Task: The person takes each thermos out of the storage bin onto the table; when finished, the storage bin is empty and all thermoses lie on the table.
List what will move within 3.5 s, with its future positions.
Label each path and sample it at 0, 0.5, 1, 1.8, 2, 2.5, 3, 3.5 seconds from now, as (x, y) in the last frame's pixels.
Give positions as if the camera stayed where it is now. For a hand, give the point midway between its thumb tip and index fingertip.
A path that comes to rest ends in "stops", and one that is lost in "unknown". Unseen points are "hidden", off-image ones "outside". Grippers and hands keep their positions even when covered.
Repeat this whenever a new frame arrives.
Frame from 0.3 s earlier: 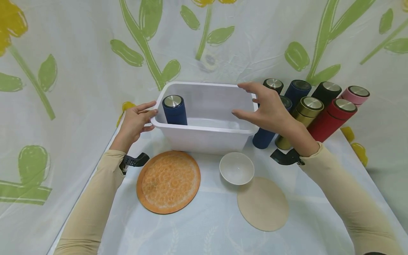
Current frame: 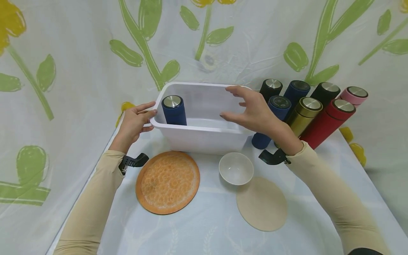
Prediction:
blue thermos with silver lid: (174, 112) (174, 112) (174, 112) (172, 112) (173, 112) (180, 108) (192, 101) (214, 97)
right hand: (222, 102) (198, 105) (182, 106) (166, 105) (166, 107) (171, 98) (185, 90) (215, 87)

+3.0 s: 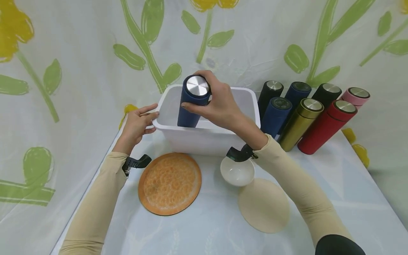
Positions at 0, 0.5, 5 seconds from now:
blue thermos with silver lid: (193, 102) (215, 98) (374, 128)
right hand: (186, 91) (215, 88) (406, 110)

